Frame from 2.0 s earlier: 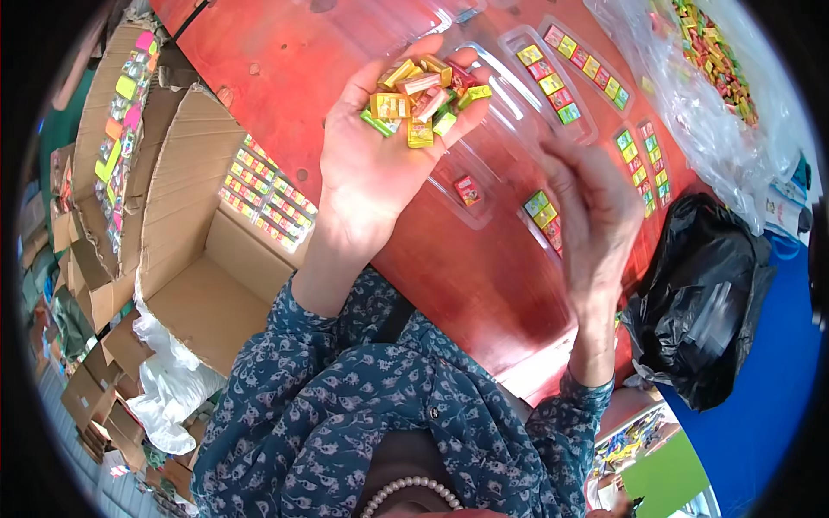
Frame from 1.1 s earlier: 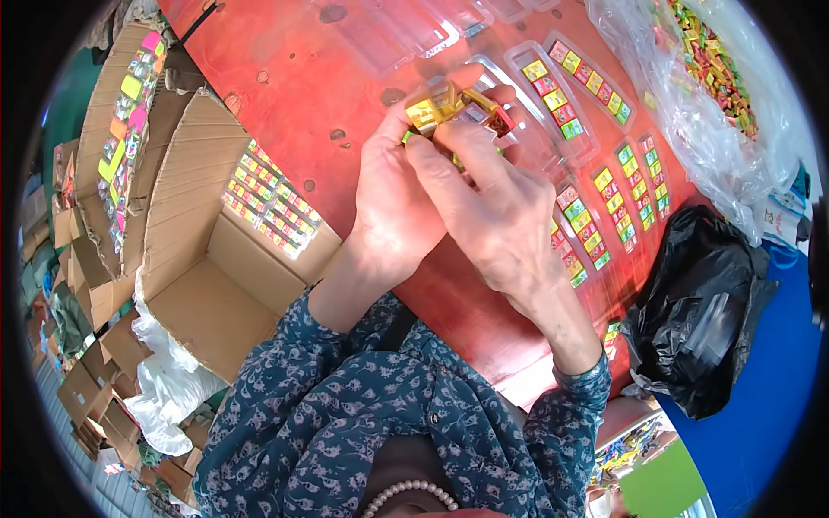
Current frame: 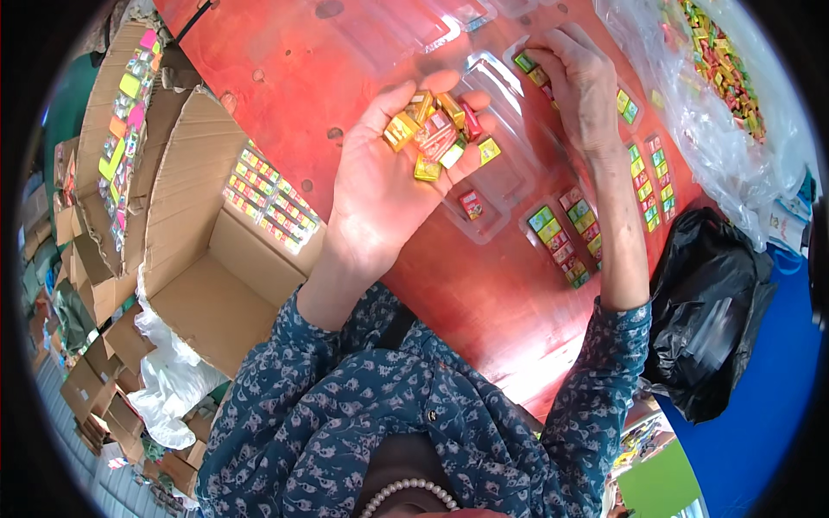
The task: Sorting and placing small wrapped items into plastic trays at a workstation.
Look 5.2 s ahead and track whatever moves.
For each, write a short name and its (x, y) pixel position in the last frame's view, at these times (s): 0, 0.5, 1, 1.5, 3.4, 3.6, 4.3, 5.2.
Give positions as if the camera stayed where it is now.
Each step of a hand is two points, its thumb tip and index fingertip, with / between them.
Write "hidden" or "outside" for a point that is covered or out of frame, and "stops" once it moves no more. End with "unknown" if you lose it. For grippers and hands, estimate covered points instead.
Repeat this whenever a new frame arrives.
handful of wrapped candies: (434, 131) (397, 136) (398, 141) (413, 144) (471, 178) (467, 176) (450, 168) (385, 169)
pinkish-red wrapped candy: (471, 205) (473, 207) (477, 211) (486, 210) (597, 145) (594, 141) stops
red wrapped candy: (469, 122) (435, 124) (434, 131) (452, 136) (506, 175) (504, 172) (486, 164) (412, 159)
red wrapped candy: hidden hidden hidden hidden (479, 207) (474, 205) (455, 199) (379, 208)
left hand: (396, 89)/(449, 78) (366, 94)/(419, 77) (369, 102)/(414, 86) (384, 101)/(435, 88) (450, 131)/(497, 130) (449, 130)/(493, 131) (425, 121)/(473, 114) (363, 122)/(410, 114)
right hand: (537, 54)/(534, 43) (493, 209)/(492, 192) (488, 214)/(494, 206) (488, 218)/(503, 203) (594, 153)/(608, 142) (590, 153)/(601, 146) (591, 151)/(594, 146) (505, 151)/(509, 136)

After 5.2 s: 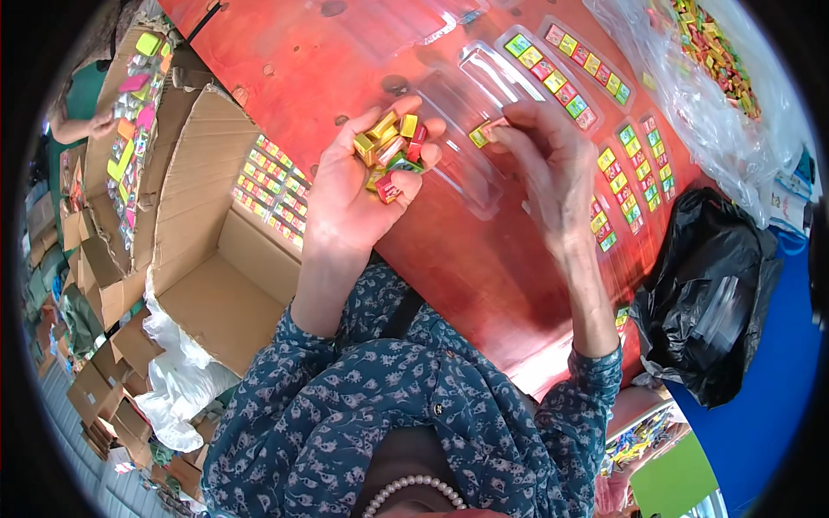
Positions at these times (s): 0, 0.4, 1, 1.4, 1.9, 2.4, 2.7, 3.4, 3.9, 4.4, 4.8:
handful of wrapped candies: (391, 152) (396, 148) (395, 143) (402, 143) (417, 148) (395, 138) (385, 145) (389, 144) (393, 144) (395, 145) (400, 146)
red wrapped candy: (416, 142) (424, 134) (422, 131) (431, 129) (452, 142) (500, 103) (471, 125) (473, 122) (469, 121) (468, 134) (463, 131)
red wrapped candy: (386, 189) (395, 184) (394, 179) (398, 179) (418, 185) (396, 181) (383, 186) (388, 182) (392, 182) (396, 185) (400, 187)
pink wrapped candy: hidden hidden hidden (399, 137) (419, 142) (397, 137) (386, 144) (391, 142) (396, 140) (397, 143) (404, 142)
left hand: (369, 109)/(414, 100) (373, 105)/(424, 97) (369, 103)/(419, 96) (375, 98)/(431, 94) (388, 100)/(440, 106) (371, 96)/(428, 98) (359, 106)/(412, 103) (361, 104)/(414, 103) (366, 103)/(419, 103) (365, 107)/(418, 106) (373, 101)/(428, 106)
right hand: (504, 133)/(507, 120) (507, 101)/(490, 96) (504, 137)/(482, 111) (503, 132)/(494, 110) (467, 152)/(476, 133) (505, 121)/(515, 116) (506, 137)/(503, 128) (488, 134)/(494, 142) (485, 136)/(483, 114) (488, 126)/(493, 117) (526, 165)/(516, 148)

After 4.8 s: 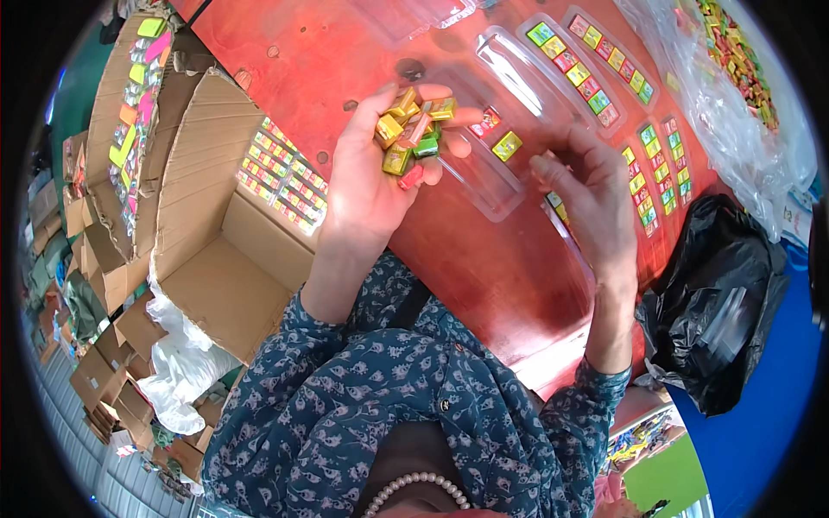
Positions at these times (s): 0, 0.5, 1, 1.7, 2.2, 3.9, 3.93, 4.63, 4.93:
handful of wrapped candies: (412, 133) (419, 133) (420, 132) (387, 134) (391, 131) (409, 119) (409, 119) (330, 168) (363, 200)
yellow wrapped candy: (506, 146) (495, 132) (497, 137) (499, 147) stops
yellow wrapped candy: (442, 109) (448, 114) (453, 116) (459, 106) (466, 116) hidden hidden (475, 117) (475, 117)
red wrapped candy: (411, 177) (415, 176) (411, 174) (388, 175) (392, 171) (412, 126) (412, 126) (457, 104) (462, 102)
green wrapped candy: hidden hidden hidden hidden hidden hidden hidden (351, 170) (384, 204)
pink wrapped candy: (416, 129) (424, 129) (419, 131) (392, 136) (398, 133) (433, 101) (433, 101) (339, 156) (373, 192)
left hand: (384, 85)/(442, 92) (393, 82)/(448, 97) (401, 81)/(454, 96) (367, 82)/(427, 92) (366, 79)/(424, 88) (397, 83)/(437, 84) (398, 83)/(440, 85) (305, 128)/(354, 135) (343, 157)/(390, 173)
right hand: (544, 160)/(534, 141) (527, 156)/(519, 141) (497, 130)/(487, 109) (485, 105)/(477, 99) (491, 107)/(483, 98) (435, 162)/(426, 136) (436, 162)/(428, 137) (489, 101)/(483, 96) (488, 94)/(490, 92)

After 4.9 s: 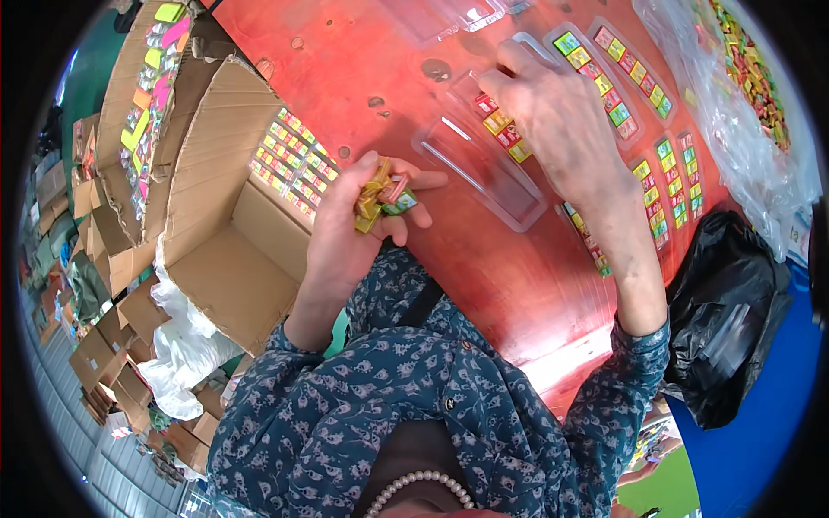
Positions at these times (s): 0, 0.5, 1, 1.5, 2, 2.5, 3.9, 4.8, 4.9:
handful of wrapped candies: (382, 197) (388, 180) (374, 183) (379, 176) (379, 177) (372, 169) (430, 129) (448, 137) (452, 141)
green wrapped candy: (403, 202) (407, 190) (393, 191) (399, 182) (399, 184) (394, 176) (536, 162) hidden hidden
pink wrapped candy: (392, 189) (400, 174) (384, 177) (390, 169) (388, 170) (383, 161) (451, 120) (473, 128) (485, 136)
green wrapped candy: hidden hidden hidden hidden hidden hidden (447, 135) (467, 148) (474, 156)
clear plastic tray: (481, 171) (481, 171) (446, 149) (445, 147) (473, 161) stops
left hand: (364, 152)/(410, 171) (370, 138)/(416, 156) (355, 142)/(400, 158) (358, 134)/(406, 150) (359, 136)/(407, 152) (358, 126)/(412, 146) (416, 85)/(464, 91) (437, 90)/(494, 105) (428, 97)/(476, 100)
right hand: (512, 99)/(513, 97) (497, 181)/(506, 168) (467, 191)/(474, 187) (469, 179)/(473, 178) (504, 153)/(512, 160) (574, 160)/(561, 149) (556, 168)/(564, 161) (539, 151)/(547, 134) (507, 155)/(508, 131)

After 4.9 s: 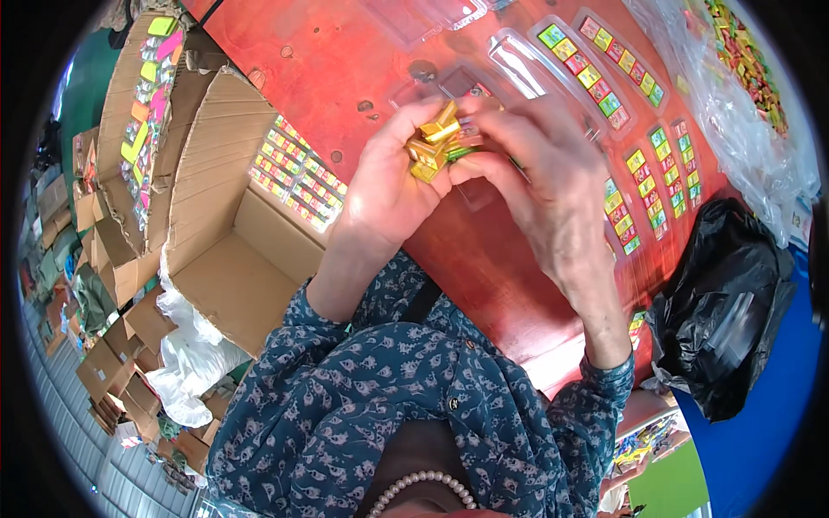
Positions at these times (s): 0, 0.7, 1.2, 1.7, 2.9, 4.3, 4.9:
handful of wrapped candies: (437, 140) (440, 126) (447, 140) (439, 140) (440, 148) (415, 137) (416, 139)
pink wrapped candy: (469, 132) (533, 165) (528, 169) (522, 168) (529, 175) hidden hidden
green wrapped candy: (460, 153) hidden hidden hidden hidden (434, 149) (439, 149)
left hand: (411, 98)/(458, 97) (443, 84)/(472, 98) (451, 92)/(470, 97) (453, 99)/(477, 102) (461, 105)/(474, 105) (388, 99)/(439, 92) (388, 93)/(444, 87)
right hand: (491, 150)/(490, 126) (551, 167)/(562, 176) (528, 180)/(544, 171) (520, 181)/(543, 165) (530, 188)/(543, 180) (460, 139)/(466, 108) (458, 134)/(458, 97)

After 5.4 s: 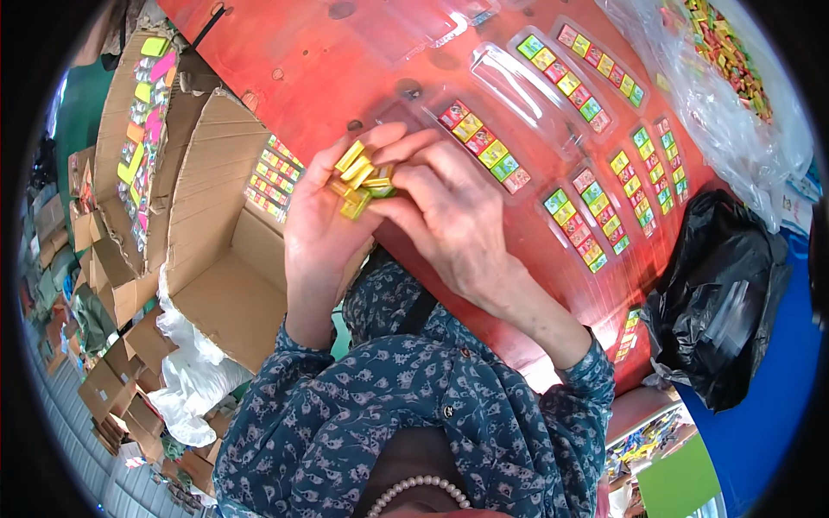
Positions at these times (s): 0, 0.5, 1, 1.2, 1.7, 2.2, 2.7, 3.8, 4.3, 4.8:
handful of wrapped candies: (360, 179) (360, 180) (362, 169) (367, 159) (377, 145) (382, 141) (377, 120) (408, 136) (409, 134) (417, 133)
pink wrapped candy: (517, 180) (517, 180) (517, 180) (517, 180) (517, 180) (517, 180) (517, 180) (525, 183) (543, 190) (545, 189)
green wrapped candy: (382, 192) (468, 95) (488, 90) (492, 86) (441, 99) (432, 112) (449, 114) stops
clear plastic tray: (477, 137) (477, 137) (477, 137) (477, 137) (477, 137) (477, 137) (477, 137) (485, 146) (488, 148) (501, 156)
left hand: (338, 142)/(393, 126) (347, 140)/(393, 130) (356, 135)/(386, 120) (363, 126)/(393, 109) (377, 124)/(395, 106) (381, 120)/(399, 102) (392, 111)/(403, 92) (430, 135)/(432, 113) (433, 134)/(439, 111) (442, 133)/(448, 116)
right hand: (386, 204)/(404, 181) (484, 89)/(485, 83) (511, 71)/(496, 66) (514, 68)/(498, 63) (457, 80)/(457, 73) (447, 100)/(453, 94) (532, 102)/(532, 93) (523, 188)/(539, 181) (543, 179)/(553, 181) (544, 175)/(554, 173)

